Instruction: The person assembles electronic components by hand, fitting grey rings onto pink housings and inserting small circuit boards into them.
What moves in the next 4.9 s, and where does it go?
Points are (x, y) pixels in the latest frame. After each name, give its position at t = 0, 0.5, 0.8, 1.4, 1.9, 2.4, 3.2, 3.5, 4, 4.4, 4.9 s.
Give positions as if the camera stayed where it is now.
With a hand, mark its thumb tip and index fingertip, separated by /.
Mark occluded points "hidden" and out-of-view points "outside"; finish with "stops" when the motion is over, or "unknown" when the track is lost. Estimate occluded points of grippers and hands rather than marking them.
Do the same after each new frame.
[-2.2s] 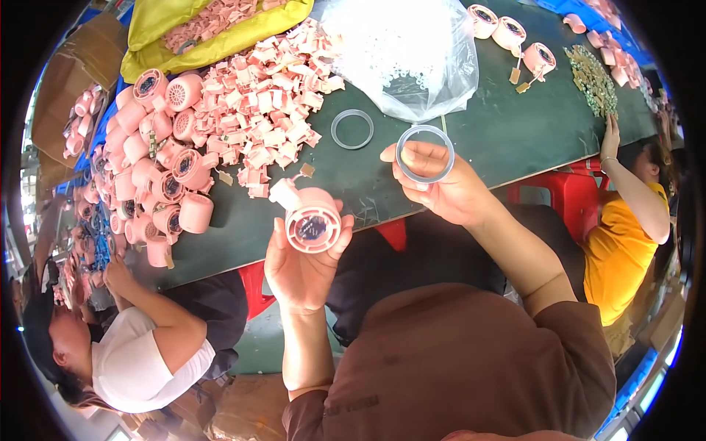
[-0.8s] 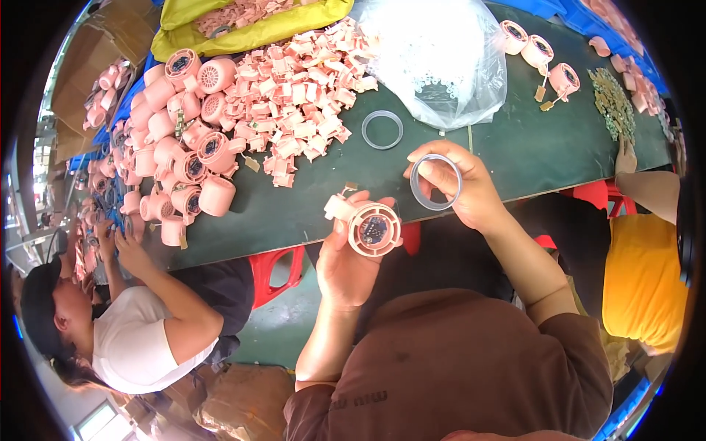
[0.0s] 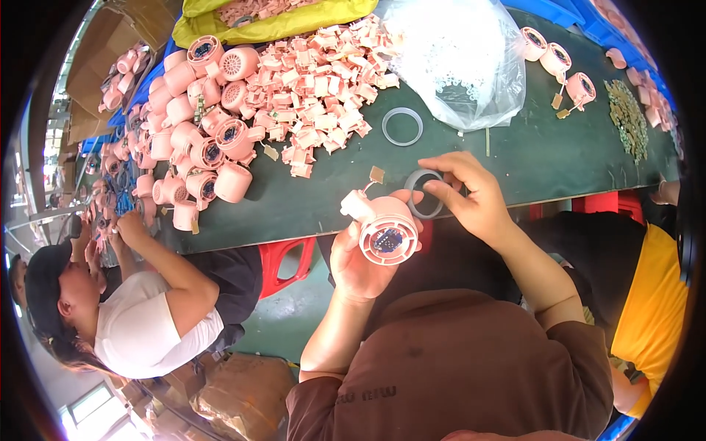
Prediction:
pink fan housing with wired circuit board: (386, 230) (384, 219) (376, 203) (377, 203) (379, 205) (378, 206) (382, 206) (396, 209) (407, 213) (421, 219) (420, 215)
grey plastic ring: (425, 194) (439, 189) (450, 181) (410, 201) (399, 205) (398, 205) (404, 212) (420, 215) (433, 221) (445, 224) (443, 223)
left hand: (345, 224)/(402, 193) (361, 230)/(365, 180) (336, 208)/(357, 177) (362, 206)/(355, 175) (397, 229)/(360, 183) (408, 222)/(363, 185) (411, 231)/(354, 188) (424, 237)/(379, 203) (433, 241)/(406, 217) (441, 242)/(420, 222) (440, 239)/(393, 207)
right hand: (436, 184)/(430, 165) (438, 175)/(421, 163) (440, 173)/(413, 180) (425, 184)/(405, 166) (420, 197)/(397, 167) (423, 196)/(393, 166) (424, 158)/(381, 160) (437, 135)/(378, 179) (437, 137)/(391, 188) (448, 139)/(408, 198) (477, 143)/(400, 186)

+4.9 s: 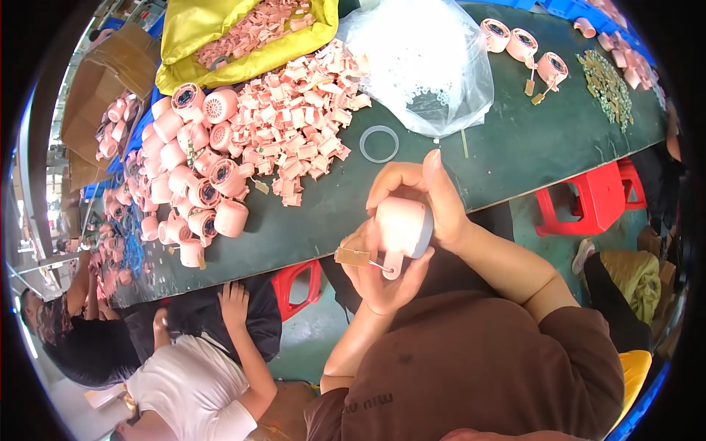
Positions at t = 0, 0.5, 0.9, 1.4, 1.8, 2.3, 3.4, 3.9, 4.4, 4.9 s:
pink fan housing with wired circuit board: (400, 227) (419, 233) (419, 218) (420, 225) (419, 219) (406, 213) (312, 216) (161, 238) (171, 205) (152, 218)
grey plastic ring: (424, 232) (440, 236) (439, 223) (439, 230) (443, 220) (425, 214) (304, 222) (163, 236) (178, 202) (156, 216)
left hand: (428, 246)/(374, 224) (443, 257)/(407, 237) (446, 244)/(413, 218) (450, 253)/(427, 232) (452, 244)/(415, 208) (443, 235)/(404, 194) (278, 228)/(295, 196) (153, 236)/(159, 227) (149, 219)/(146, 226) (217, 214)/(199, 207)
right hand: (443, 150)/(379, 203) (432, 167)/(400, 220) (450, 154)/(400, 205) (437, 165)/(408, 216) (433, 143)/(401, 193) (421, 144)/(400, 182) (411, 157)/(374, 181) (433, 156)/(420, 175) (410, 167)/(407, 176) (402, 159)/(402, 154)

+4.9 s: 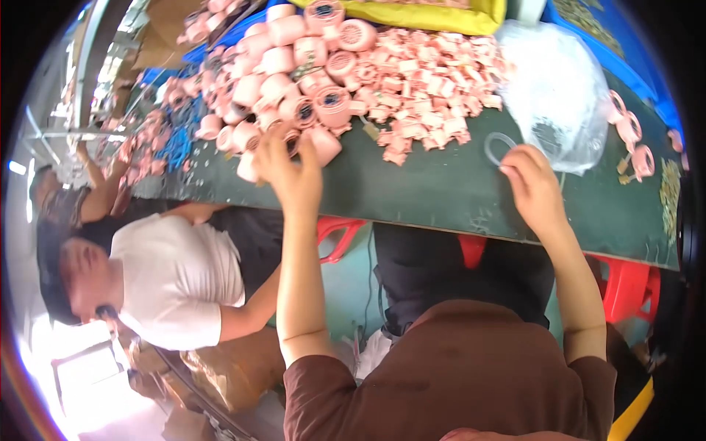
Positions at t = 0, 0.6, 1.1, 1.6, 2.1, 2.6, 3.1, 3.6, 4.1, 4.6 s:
pink fan housing with wired circuit board: (333, 106) (336, 109) (339, 113) (445, 200) (486, 210) (482, 209) (482, 211) (482, 217) (486, 211) (476, 203)
grey plastic ring: (501, 149) (506, 180) (553, 197) (561, 196) (535, 218) (501, 218) (499, 219) (498, 226) (505, 215) (520, 197)
left hand: (306, 138)/(289, 123) (321, 114)/(289, 91) (286, 99)/(336, 80) (411, 195)/(437, 168) (475, 210)/(468, 169) (474, 223)/(467, 174) (485, 234)/(472, 183) (503, 245)/(480, 201) (512, 247)/(480, 189) (503, 239)/(460, 176)
right hand: (510, 169)/(513, 165) (507, 200)/(508, 182) (558, 189)/(551, 179) (557, 187)/(537, 188) (533, 206)/(532, 191) (515, 209)/(516, 193) (513, 211)/(513, 195) (508, 219)/(513, 202) (509, 204)/(510, 192) (510, 193)/(505, 188)

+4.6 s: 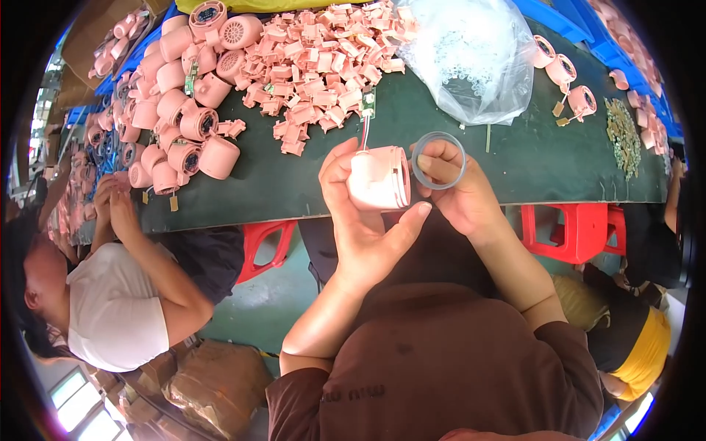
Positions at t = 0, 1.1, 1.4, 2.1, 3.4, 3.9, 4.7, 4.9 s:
pink fan housing with wired circuit board: (381, 179) (391, 186) (394, 192) (395, 195) (399, 210) (408, 226) (432, 248) (438, 261)
grey plastic ring: (438, 161) (413, 186) (418, 191) (419, 196) (421, 209) (431, 229) (452, 255) (458, 267)
left hand: (424, 211)/(358, 153) (424, 209)/(375, 159) (427, 213)/(385, 167) (427, 213)/(385, 171) (434, 227)/(402, 188) (436, 239)/(413, 221) (448, 237)/(433, 247) (453, 245)/(439, 248)
right hand: (426, 159)/(420, 155) (430, 173)/(424, 160) (431, 177)/(427, 165) (431, 182)/(428, 170) (430, 196)/(426, 180) (455, 146)/(392, 168) (457, 156)/(410, 217) (451, 166)/(419, 219)

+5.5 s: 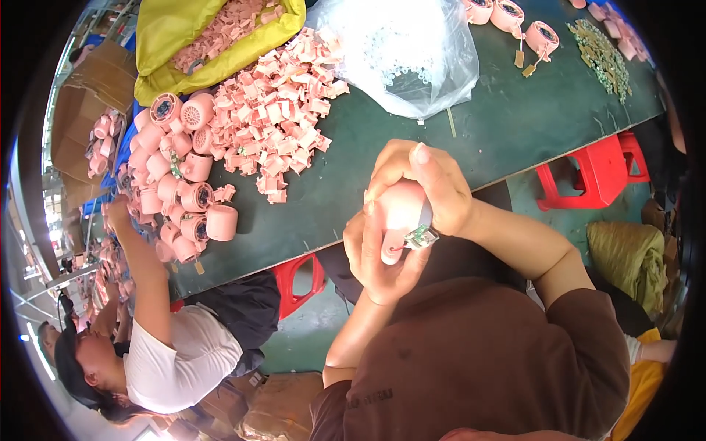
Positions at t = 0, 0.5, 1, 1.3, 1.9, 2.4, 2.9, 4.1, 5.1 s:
pink fan housing with wired circuit board: (400, 212) (408, 221) (403, 235) (407, 238) (375, 194) (382, 200) (396, 206) (384, 200) (375, 197)
grey plastic ring: (425, 216) (435, 224) (431, 233) (432, 238) (398, 193) (401, 201) (417, 213) (396, 220) (384, 223)
left hand: (432, 236)/(366, 203) (445, 245)/(383, 216) (448, 257)/(401, 243) (439, 249)/(413, 245) (369, 208)/(364, 165) (417, 210)/(363, 167) (408, 216)/(398, 183) (406, 222)/(362, 183) (394, 222)/(370, 191)
right hand: (429, 153)/(379, 200) (446, 133)/(385, 208) (446, 146)/(396, 215) (433, 144)/(409, 218) (402, 118)/(371, 160) (409, 121)/(366, 152) (421, 135)/(363, 188) (417, 155)/(373, 177) (388, 159)/(368, 180)

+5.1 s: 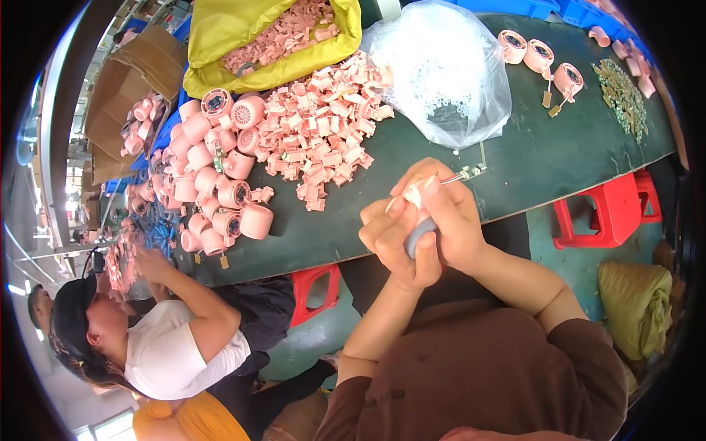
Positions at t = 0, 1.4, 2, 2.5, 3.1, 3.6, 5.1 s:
pink fan housing with wired circuit board: (415, 212) (430, 189) (438, 195) (445, 204) (409, 197) (432, 203) (436, 191)
grey plastic ring: (420, 236) (439, 210) (448, 212) (450, 220) (411, 213) (453, 205) (436, 214)
left hand: (428, 236)/(410, 207) (434, 216)/(403, 173) (452, 214)/(414, 172) (461, 227)/(419, 180) (408, 223)/(385, 175) (441, 222)/(406, 173) (442, 213)/(428, 178)
right hand: (431, 180)/(410, 197) (475, 154)/(426, 163) (459, 159)/(433, 171) (470, 168)/(436, 182) (413, 201)/(399, 171) (447, 147)/(419, 170) (447, 168)/(423, 180)

